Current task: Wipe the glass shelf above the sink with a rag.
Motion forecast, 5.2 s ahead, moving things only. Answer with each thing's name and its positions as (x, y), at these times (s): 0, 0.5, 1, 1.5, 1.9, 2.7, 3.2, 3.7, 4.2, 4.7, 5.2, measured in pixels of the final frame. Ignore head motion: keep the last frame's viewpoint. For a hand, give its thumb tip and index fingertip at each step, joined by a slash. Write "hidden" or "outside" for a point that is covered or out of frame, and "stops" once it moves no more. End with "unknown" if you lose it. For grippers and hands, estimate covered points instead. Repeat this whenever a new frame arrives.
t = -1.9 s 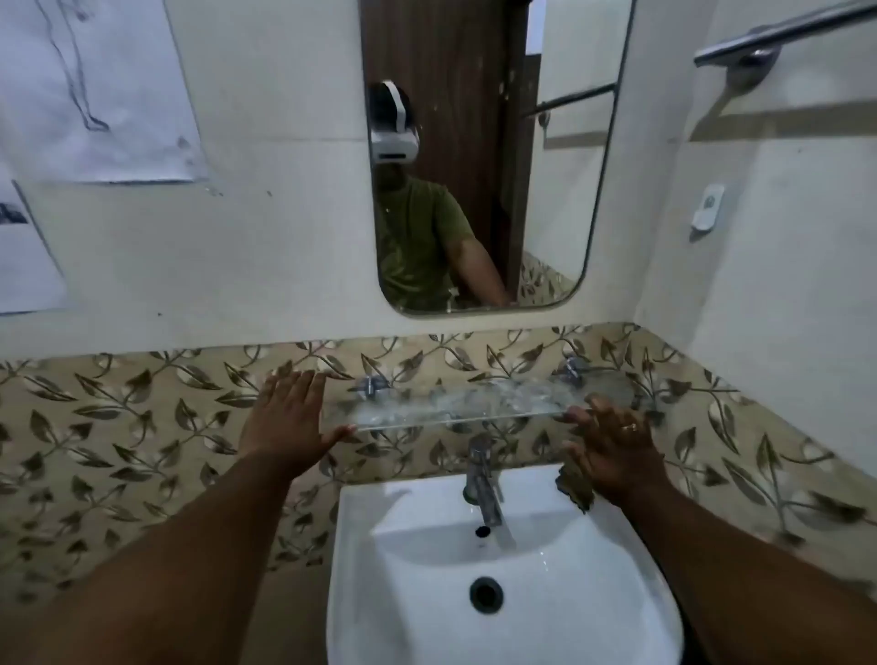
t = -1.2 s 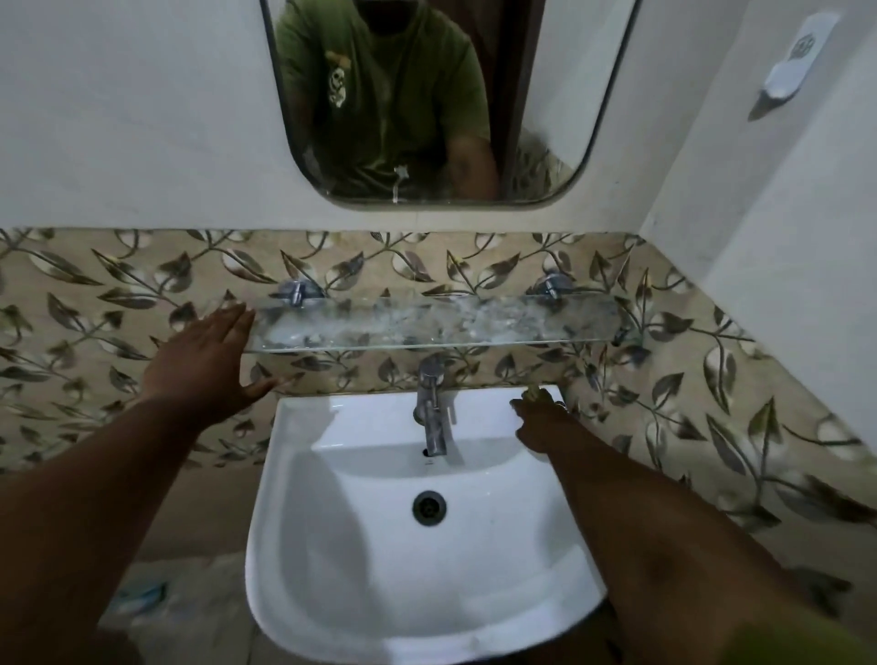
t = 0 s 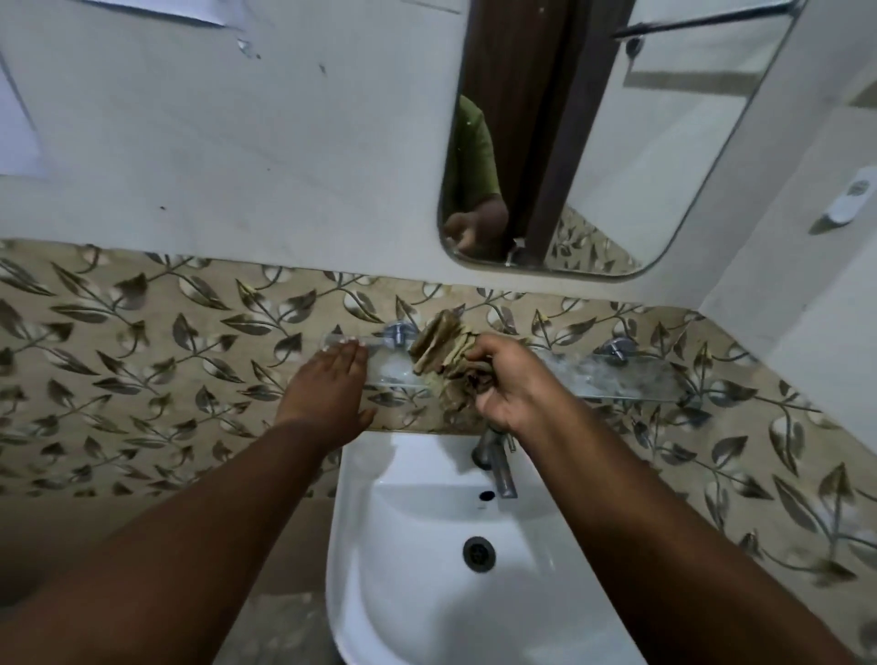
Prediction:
olive-brown cloth rag: (449, 355) (395, 347) (392, 357) (399, 361) (436, 345) (452, 365) (476, 351) (532, 351) (565, 373) (544, 380) (554, 366)
left hand: (377, 408)/(361, 340) (375, 403)/(357, 334) (377, 401)/(355, 338) (373, 397)/(356, 338) (371, 401)/(350, 346) (366, 398)/(350, 350) (368, 398)/(352, 352) stops
right hand: (467, 364)/(462, 352) (398, 357)/(389, 331) (387, 373)/(381, 364) (408, 370)/(397, 349) (450, 354)/(431, 342) (472, 388)/(443, 368) (484, 366)/(464, 349) (544, 360)/(522, 343) (583, 387)/(556, 367) (557, 395)/(535, 377) (570, 384)/(542, 364)

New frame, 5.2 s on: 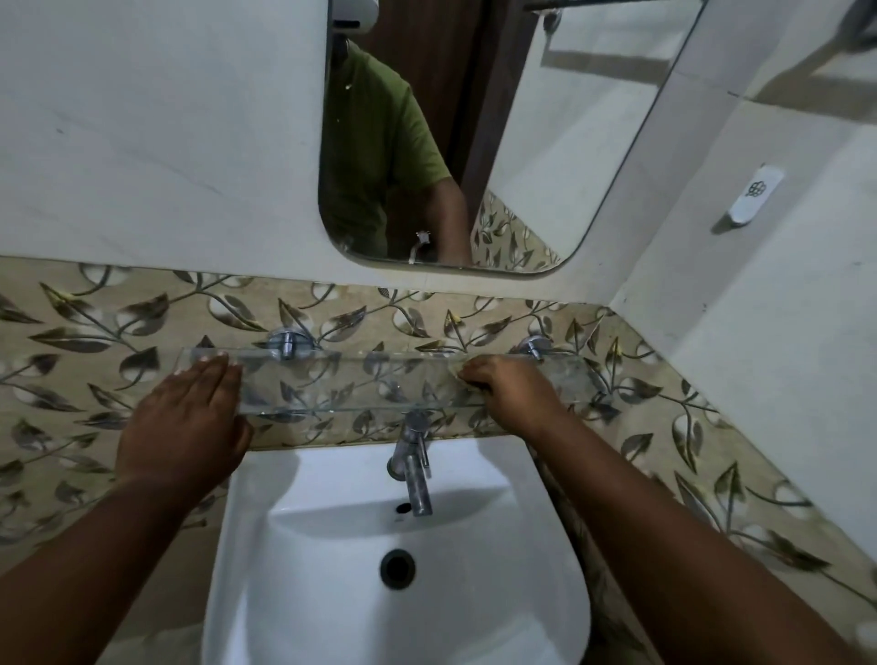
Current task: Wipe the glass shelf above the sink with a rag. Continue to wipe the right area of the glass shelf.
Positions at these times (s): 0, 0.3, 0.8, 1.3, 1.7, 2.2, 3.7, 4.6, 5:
olive-brown cloth rag: (469, 376) (529, 376) (529, 391) (545, 377) (565, 359) (528, 430) (327, 390) (431, 389) (446, 416)
left hand: (238, 430)/(224, 378) (237, 431)/(223, 377) (241, 423)/(226, 375) (239, 418)/(227, 373) (238, 417)/(227, 370) (243, 424)/(225, 373) (199, 440)/(231, 360) (196, 444)/(227, 369) (194, 448)/(224, 376)
right hand: (486, 393)/(457, 371) (540, 388)/(520, 372) (552, 405)/(527, 389) (559, 393)/(542, 375) (570, 368)/(559, 357) (526, 442)/(521, 428) (335, 401)/(325, 385) (433, 398)/(432, 387) (452, 424)/(442, 408)

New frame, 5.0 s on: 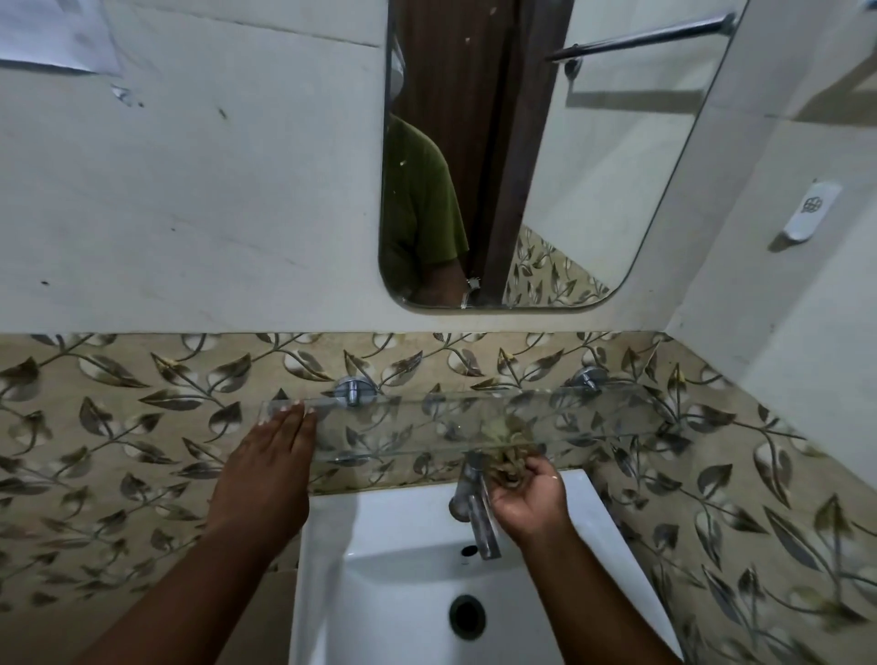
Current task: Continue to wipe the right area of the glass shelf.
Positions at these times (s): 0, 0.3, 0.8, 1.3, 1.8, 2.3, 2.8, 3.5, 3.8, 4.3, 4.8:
olive-brown cloth rag: (507, 454) (485, 415) (517, 412) (587, 415) (603, 417) (601, 415) (590, 413) (633, 409) (636, 416) (653, 477) (673, 352)
left hand: (276, 496)/(299, 426) (278, 504)/(299, 427) (276, 518)/(293, 439) (277, 548)/(293, 448) (275, 551)/(297, 449) (278, 544)/(296, 443) (282, 546)/(298, 444) (281, 535)/(300, 439) (281, 536)/(300, 437) (281, 529)/(299, 434) (283, 526)/(298, 439)
right hand: (514, 462)/(502, 446) (494, 422)/(484, 413) (528, 424)/(516, 410) (604, 422)/(584, 408) (618, 430)/(603, 416) (605, 421)/(593, 408) (594, 419)/(583, 403) (634, 423)/(623, 406) (643, 436)/(632, 417) (667, 483)/(668, 460) (662, 361)/(683, 327)

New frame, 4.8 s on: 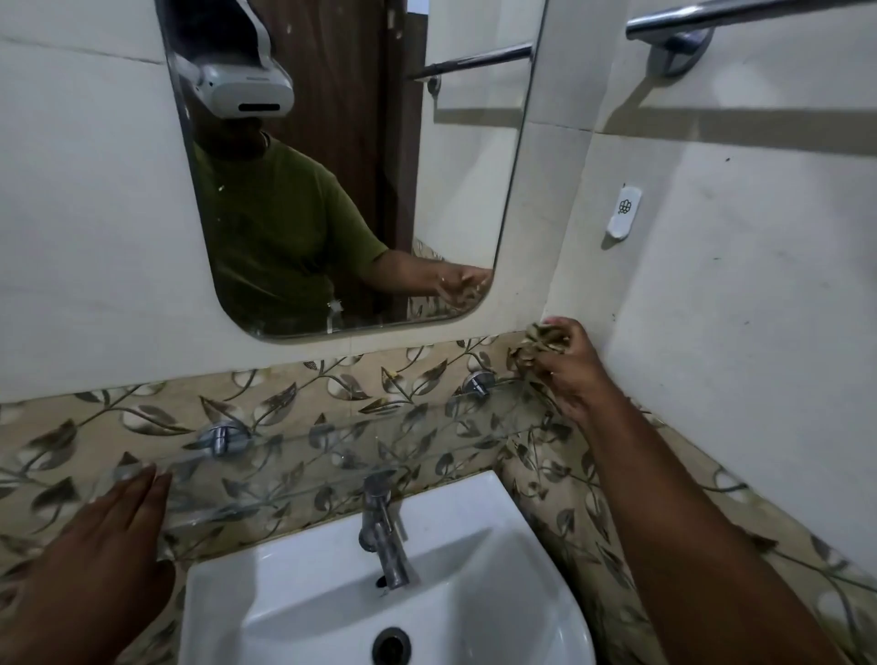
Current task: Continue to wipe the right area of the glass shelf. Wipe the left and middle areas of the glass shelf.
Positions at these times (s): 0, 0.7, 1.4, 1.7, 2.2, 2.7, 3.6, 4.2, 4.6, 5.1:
olive-brown cloth rag: (537, 350) (508, 375) (508, 383) (513, 390) (447, 394) (468, 392) (397, 428) (334, 460) (373, 425) (431, 421)
left hand: (134, 617)/(153, 506) (141, 595)/(155, 497) (146, 589)/(156, 493) (141, 593)/(152, 494) (142, 593)/(153, 495) (138, 596)/(152, 496) stops
right hand: (530, 359)/(542, 325) (521, 389)/(510, 372) (523, 395)/(509, 389) (529, 397)/(510, 401) (459, 397)/(455, 396) (466, 393)/(474, 391) (310, 434)/(306, 429) (340, 479)/(319, 463) (390, 425)/(379, 427) (438, 432)/(431, 428)

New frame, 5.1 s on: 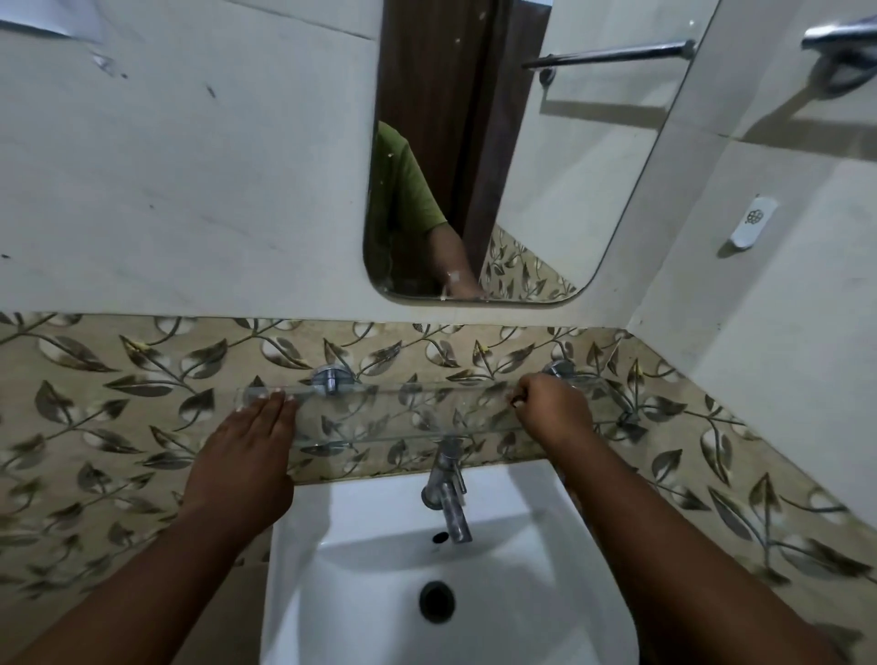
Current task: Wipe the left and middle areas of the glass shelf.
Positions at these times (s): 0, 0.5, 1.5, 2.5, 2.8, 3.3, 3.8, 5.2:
olive-brown cloth rag: (518, 396) (311, 469) (266, 451) (467, 432) (536, 426) (599, 426) (495, 467) (463, 394)
left hand: (264, 498)/(278, 416) (270, 489)/(286, 404) (229, 482)/(222, 401) (283, 476)/(274, 409) (285, 477)/(274, 412) stops
right hand: (524, 407)/(517, 402) (336, 480)/(320, 464) (292, 458)/(270, 433) (473, 425)/(463, 415) (543, 423)/(538, 406) (609, 433)/(601, 417) (492, 467)/(493, 453) (478, 401)/(458, 381)

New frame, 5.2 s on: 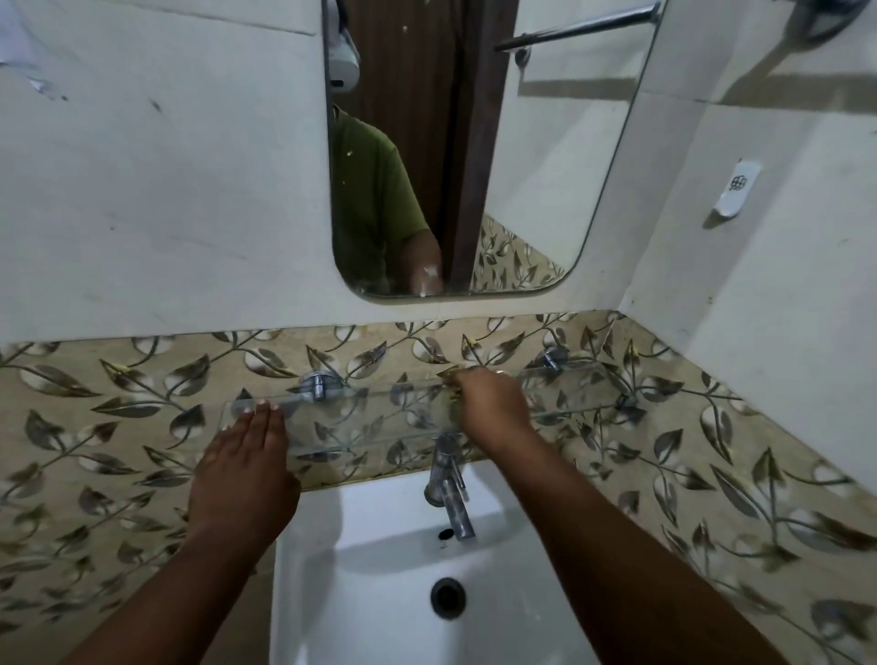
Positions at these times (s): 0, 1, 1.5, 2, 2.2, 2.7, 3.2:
olive-brown cloth rag: (454, 391) (435, 506) (465, 417) (476, 414) (544, 421) (581, 422) (528, 426)
left hand: (282, 491)/(265, 422) (281, 501)/(266, 428) (276, 505)/(266, 428) (271, 508)/(264, 432) (276, 497)/(265, 426) (285, 501)/(267, 431) (291, 492)/(266, 431)
right hand: (469, 397)/(448, 378) (431, 510)/(420, 514) (468, 431)/(461, 421) (472, 427)/(468, 415) (540, 431)/(539, 422) (573, 431)/(578, 423) (527, 441)/(510, 426)

